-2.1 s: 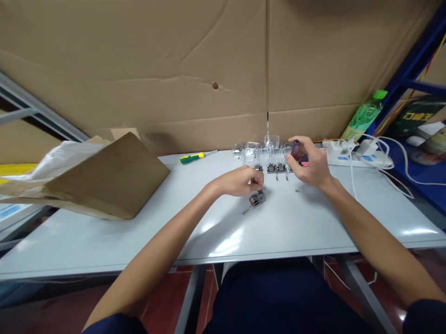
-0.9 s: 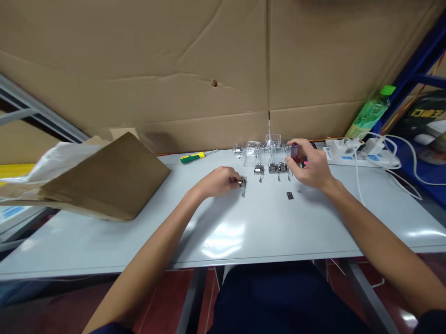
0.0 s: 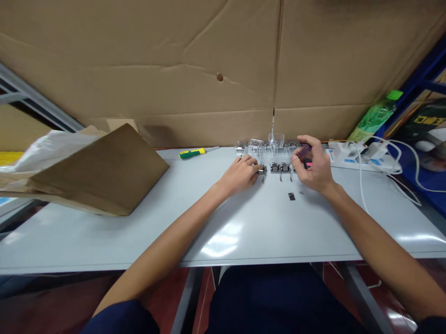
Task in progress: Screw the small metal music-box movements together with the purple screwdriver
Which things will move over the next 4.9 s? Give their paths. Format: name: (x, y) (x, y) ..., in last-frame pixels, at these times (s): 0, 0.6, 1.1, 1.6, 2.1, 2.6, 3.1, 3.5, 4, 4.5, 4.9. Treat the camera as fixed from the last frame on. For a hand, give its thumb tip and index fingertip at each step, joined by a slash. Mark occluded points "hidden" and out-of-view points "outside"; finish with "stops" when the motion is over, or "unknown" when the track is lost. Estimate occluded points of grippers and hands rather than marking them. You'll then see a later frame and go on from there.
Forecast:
purple screwdriver: (300, 155) (279, 174) (278, 175) (279, 176) (274, 188) (274, 192) (271, 184) (271, 181) (275, 180) (274, 178) (269, 174)
metal music-box movement: (261, 170) (265, 194) (264, 197) (265, 199) (270, 208) (268, 204) (263, 196) (264, 198) stops
left hand: (257, 173)/(264, 170) (267, 199)/(268, 201) (267, 202)/(271, 203) (266, 202)/(272, 204) (267, 211)/(281, 214) (263, 208)/(278, 210) (260, 199)/(275, 202) (269, 196)/(278, 198) (279, 198)/(271, 197) (273, 197)/(280, 198) (277, 194)/(271, 192)
right hand: (295, 159)/(298, 140) (275, 178)/(271, 163) (276, 178)/(272, 165) (276, 178)/(274, 166) (270, 189)/(260, 180) (277, 193)/(265, 186) (277, 184)/(264, 180) (280, 181)/(261, 174) (271, 182)/(268, 163) (271, 181)/(262, 167) (270, 181)/(263, 166)

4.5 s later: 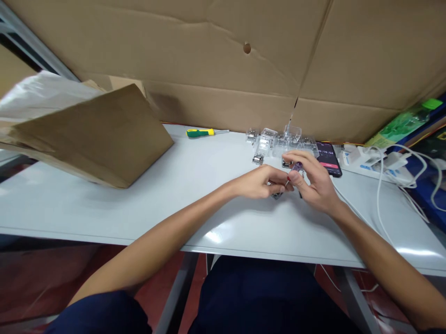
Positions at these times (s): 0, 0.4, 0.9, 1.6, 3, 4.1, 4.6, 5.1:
purple screwdriver: (294, 172) (289, 167) (292, 172) (300, 171) (322, 172) (345, 155) (302, 161) (299, 165)
left hand: (287, 192)/(293, 194) (291, 189)/(284, 186) (287, 188)/(287, 192) (289, 191)/(290, 194) (308, 194)/(308, 196) (308, 182)/(312, 182) (289, 185)/(289, 190) (284, 186)/(287, 192)
right hand: (290, 175)/(283, 158) (289, 175)/(285, 157) (286, 179)/(285, 160) (291, 178)/(289, 153) (305, 166)/(301, 148) (328, 147)/(333, 127) (296, 169)/(296, 151) (293, 173)/(293, 157)

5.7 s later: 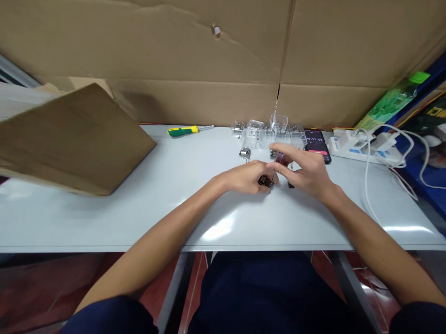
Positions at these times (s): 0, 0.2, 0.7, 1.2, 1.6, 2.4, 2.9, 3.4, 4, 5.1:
purple screwdriver: (282, 161) (282, 163) (282, 156) (275, 156) (269, 160) (286, 158) (287, 159) (287, 160) (286, 160) (304, 148)
left hand: (268, 192)/(279, 186) (268, 191)/(277, 187) (278, 181)/(282, 183) (280, 180)/(274, 180) (275, 179)/(272, 179) (273, 177)/(274, 181) (281, 181)/(285, 180) (282, 181)/(281, 178) (280, 179)/(277, 178) (301, 174)/(298, 176)
right hand: (273, 168)/(271, 151) (276, 170)/(265, 158) (280, 164)/(269, 142) (278, 165)/(277, 139) (275, 172)/(275, 154) (279, 165)/(280, 158) (272, 166)/(276, 151) (271, 167)/(274, 146) (272, 168)/(275, 143) (295, 152)/(294, 143)

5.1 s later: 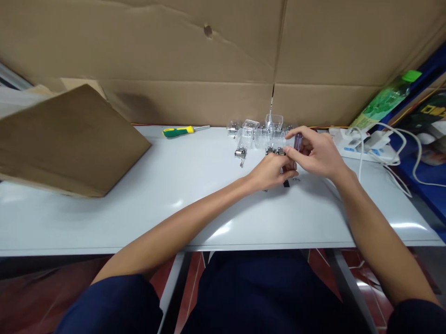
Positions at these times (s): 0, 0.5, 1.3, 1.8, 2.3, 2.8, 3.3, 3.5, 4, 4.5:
purple screwdriver: (297, 148) (299, 149) (282, 153) (292, 147) (315, 130) (313, 132) (310, 136) stops
left hand: (295, 173)/(292, 175) (298, 179)/(294, 178) (267, 188)/(271, 186) (267, 188)/(274, 188) (284, 181)/(288, 184) (279, 185)/(285, 191) (274, 185)/(278, 191) (273, 185)/(280, 186) (281, 177)/(284, 180) (287, 178)/(289, 180)
right hand: (288, 151)/(286, 142) (294, 153)/(291, 149) (274, 158)/(273, 145) (283, 151)/(283, 138) (302, 134)/(306, 122) (300, 139)/(304, 128) (299, 142)/(302, 133) stops

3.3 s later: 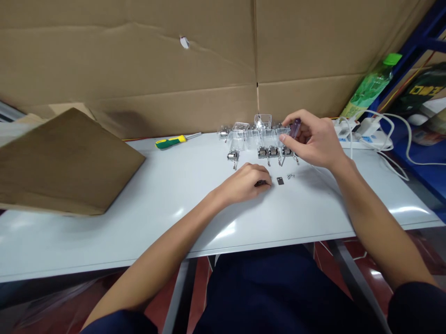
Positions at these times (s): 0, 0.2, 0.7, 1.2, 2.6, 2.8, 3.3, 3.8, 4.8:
purple screwdriver: (294, 132) (294, 132) (294, 133) (293, 134) (290, 138) (290, 138) (291, 138) (289, 141) (288, 141)
metal music-box movement: (261, 184) (265, 184) hidden hidden hidden hidden (255, 183) (250, 180) (248, 163)
left hand: (268, 184)/(272, 189) (267, 185)/(274, 185) (274, 176)/(278, 178) (280, 175)/(283, 177) (279, 185)/(288, 180) (279, 185)/(288, 181) (242, 179)/(259, 180) (242, 183)/(242, 185) (257, 156)/(262, 149)
right hand: (285, 139)/(286, 130) (286, 140)/(286, 132) (286, 140)/(287, 133) (286, 141)/(285, 133) (285, 143)/(284, 135) (284, 144)/(284, 136) stops

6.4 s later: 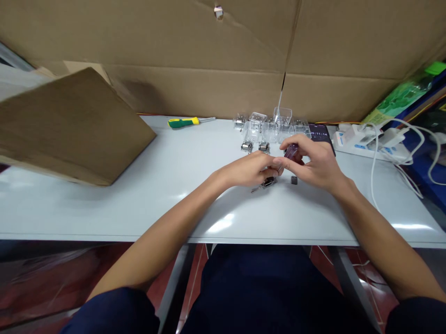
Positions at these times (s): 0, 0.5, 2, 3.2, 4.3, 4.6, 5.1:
purple screwdriver: (291, 153) (290, 154) (289, 165) (290, 161) (296, 160) (296, 160) (300, 157)
left hand: (274, 172)/(276, 179) (274, 184)/(281, 181) (281, 182)/(285, 189) (286, 184)/(282, 181) (283, 175)/(277, 175) (279, 184)/(279, 182) (275, 184)/(275, 188)
right hand: (278, 163)/(282, 154) (281, 158)/(286, 155) (294, 170)/(289, 163) (279, 166)/(276, 150) (284, 163)/(280, 145) (286, 162)/(281, 147) (291, 158)/(286, 144)

